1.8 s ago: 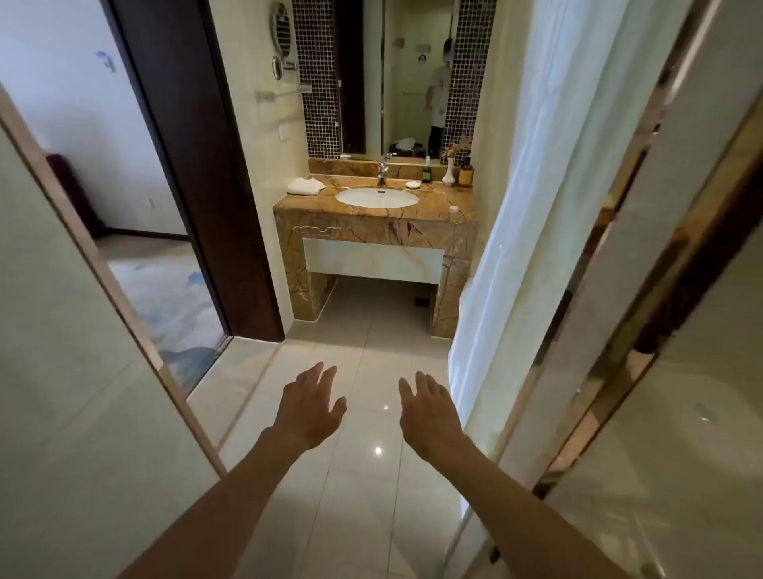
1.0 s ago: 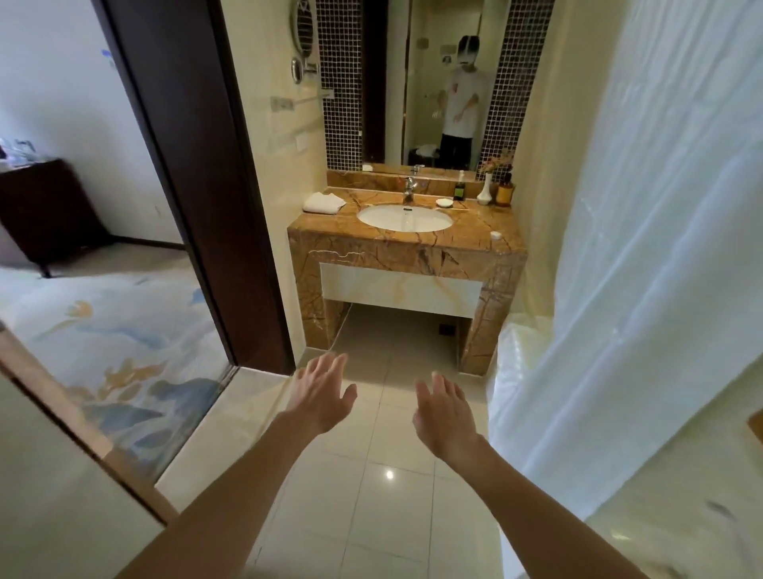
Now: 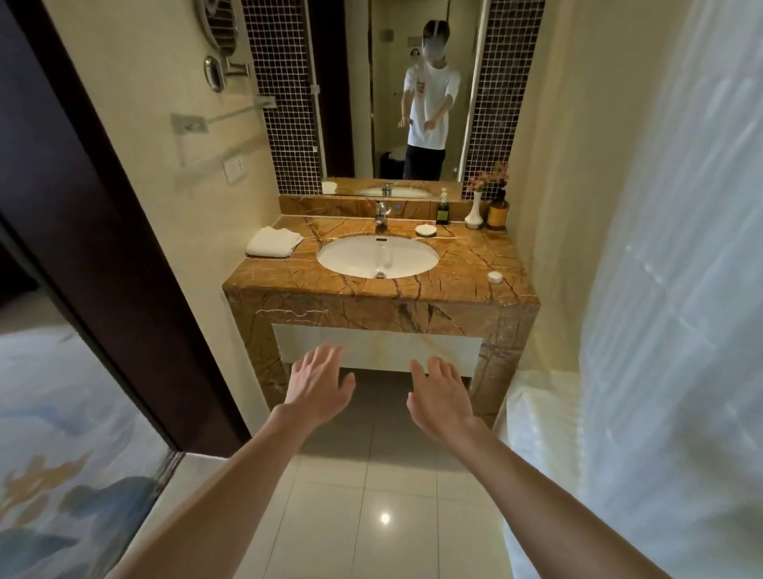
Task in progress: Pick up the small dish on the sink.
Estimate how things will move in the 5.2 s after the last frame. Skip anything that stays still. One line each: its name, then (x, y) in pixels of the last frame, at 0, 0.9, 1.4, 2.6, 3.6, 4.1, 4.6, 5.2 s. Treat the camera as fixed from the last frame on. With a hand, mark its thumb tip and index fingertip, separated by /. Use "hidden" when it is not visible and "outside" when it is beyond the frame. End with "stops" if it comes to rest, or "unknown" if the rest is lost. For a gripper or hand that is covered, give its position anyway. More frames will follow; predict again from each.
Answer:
small white dish: (426, 229) (426, 229) (426, 229) (426, 229) (427, 230) (426, 230) (409, 233) (395, 240)
left hand: (352, 370)/(341, 343) (376, 252)/(370, 237) (405, 214)/(400, 203) (412, 221)/(411, 222) (425, 235)/(429, 236) (420, 236)/(420, 239) (409, 240)/(411, 240) (397, 244)/(399, 243)
right hand: (412, 388)/(414, 359) (412, 268)/(415, 256) (428, 231)/(429, 216) (437, 224)/(437, 223) (431, 224)/(428, 228) (434, 226)/(435, 224) (414, 227)/(414, 226) (402, 238)/(401, 239)

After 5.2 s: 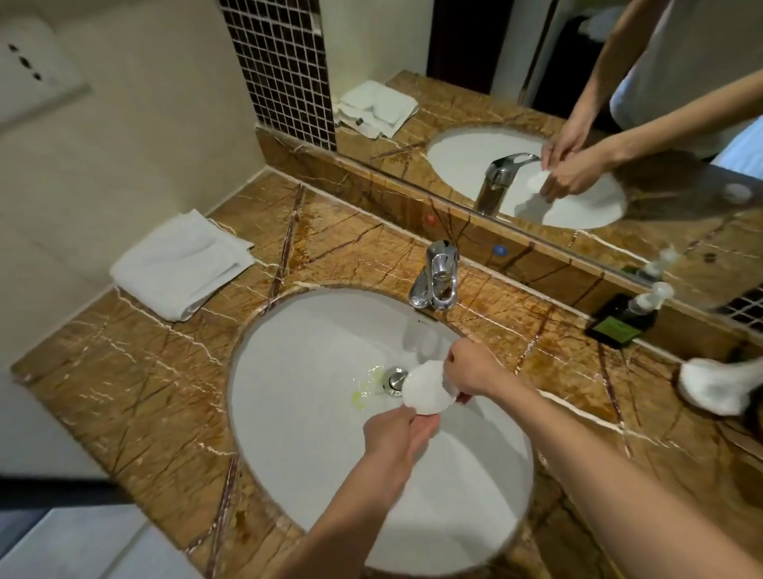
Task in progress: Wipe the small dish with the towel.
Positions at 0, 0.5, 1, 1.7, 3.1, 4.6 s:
small white dish: (429, 388) (356, 358) (249, 306) (230, 273) hidden (190, 238)
white hand towel: (181, 265) (181, 265) (181, 265) (177, 257) (173, 259) (158, 270)
left hand: (423, 417)/(430, 411) (320, 366)/(334, 375) (210, 284)/(228, 290) (175, 242)/(181, 242) (193, 288)/(213, 262) (173, 221)/(184, 232)
right hand: (456, 376)/(452, 382) (390, 363)/(381, 360) (270, 314)/(271, 310) (242, 285)/(240, 282) (222, 246)/(220, 259) (215, 227)/(207, 242)

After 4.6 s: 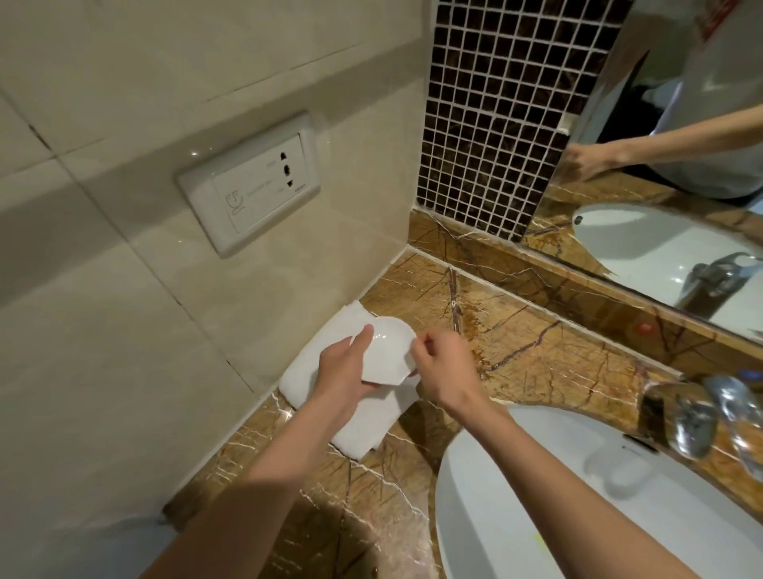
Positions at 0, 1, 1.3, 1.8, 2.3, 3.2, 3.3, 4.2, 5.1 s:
small white dish: (387, 351) hidden hidden (319, 404) (329, 391) (309, 396) (310, 398) (337, 377) (306, 381)
white hand towel: (348, 388) (361, 364) stops
left hand: (372, 331)/(370, 338) (316, 386)/(322, 386) (314, 368)/(329, 384) (298, 379)/(319, 382) (297, 373)/(314, 377) (295, 377)/(314, 374) (296, 377)/(314, 375) (341, 403)/(339, 370) (289, 373)/(317, 364)
right hand: (420, 339)/(413, 360) (338, 414)/(317, 386) (336, 404)/(314, 381) (350, 394)/(332, 371) (395, 366)/(403, 353) (322, 418)/(312, 392) (333, 415)/(321, 390) (371, 378)/(358, 360) (345, 394)/(324, 367)

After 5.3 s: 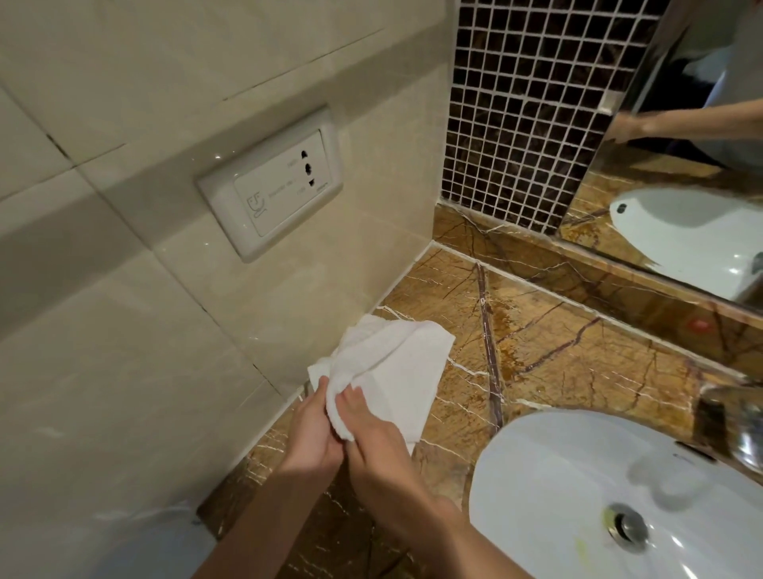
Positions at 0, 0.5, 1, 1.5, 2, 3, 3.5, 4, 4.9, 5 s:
small white dish: (330, 388) (324, 396) (332, 401) (340, 406) (340, 409) (364, 392) (377, 384) (456, 398) outside outside
white hand towel: (391, 367) (389, 366) (393, 364) (394, 365) (393, 364) (382, 377) (386, 359) (380, 348) stops
left hand: (326, 375)/(351, 379) (311, 384)/(338, 377) (349, 394)/(366, 383) (323, 387)/(346, 375) (323, 388)/(346, 378) (342, 404)/(361, 400) (342, 412)/(376, 376) (439, 386)/(441, 355) outside outside
right hand: (350, 417)/(336, 375) (365, 431)/(341, 388) (367, 397)/(344, 367) (367, 409)/(344, 378) (371, 412)/(343, 386) (419, 385)/(403, 358) (430, 354)/(429, 339) (477, 406)/(457, 385) outside outside

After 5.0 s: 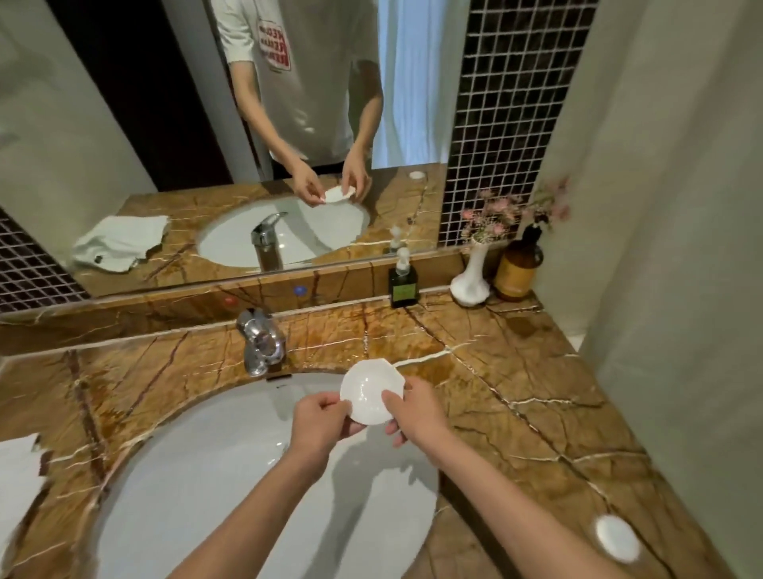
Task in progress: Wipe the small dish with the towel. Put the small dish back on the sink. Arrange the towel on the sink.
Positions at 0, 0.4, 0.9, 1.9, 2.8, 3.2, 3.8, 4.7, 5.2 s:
small white dish: (372, 392) (386, 369) (369, 343) (367, 334) stops
round white soap: (619, 537) hidden hidden hidden hidden hidden (646, 557) (710, 544) (619, 497)
round white soap: (612, 542) hidden hidden hidden hidden hidden hidden (635, 544) (557, 489)
left hand: (345, 412)/(356, 409) (364, 375)/(365, 381) (350, 355)/(357, 364) (372, 354)/(373, 333) (461, 406)/(460, 387) (542, 493)/(526, 460) outside/(598, 526) (630, 546)/(617, 509) (558, 496)/(543, 459)
right hand: (386, 393)/(388, 396) (408, 364)/(406, 375) (399, 337)/(391, 334) (399, 332)/(396, 324) (486, 406)/(479, 370) (578, 488)/(565, 437) (629, 566)/(599, 509) (682, 546)/(664, 494) (597, 506)/(581, 460)

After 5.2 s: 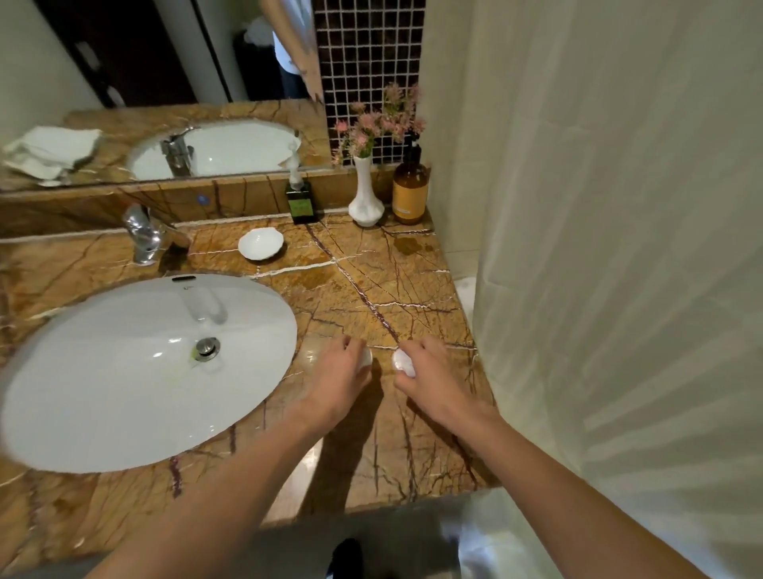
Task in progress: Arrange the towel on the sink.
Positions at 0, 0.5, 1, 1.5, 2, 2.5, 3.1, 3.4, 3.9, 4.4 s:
round white soap: (404, 362) (294, 298) (273, 266) (285, 251) (270, 235) (257, 242) stops
round white soap: (365, 358) (254, 291) (243, 252) (265, 243) (264, 243) (250, 249) hidden hidden hidden hidden
left hand: (370, 367)/(366, 339) (253, 297)/(250, 291) (244, 253)/(240, 248) (266, 244)/(260, 231) (267, 245)/(261, 234) (256, 248)/(244, 228) (257, 246)/(248, 231) (255, 247)/(251, 236) (255, 251)/(247, 249) (256, 251)/(248, 249)
right hand: (394, 372)/(396, 340) (287, 304)/(286, 284) (265, 270)/(267, 256) (279, 255)/(278, 234) (263, 242)/(267, 219) (256, 247)/(253, 236) (262, 248)/(256, 231) (263, 248)/(259, 238) stops

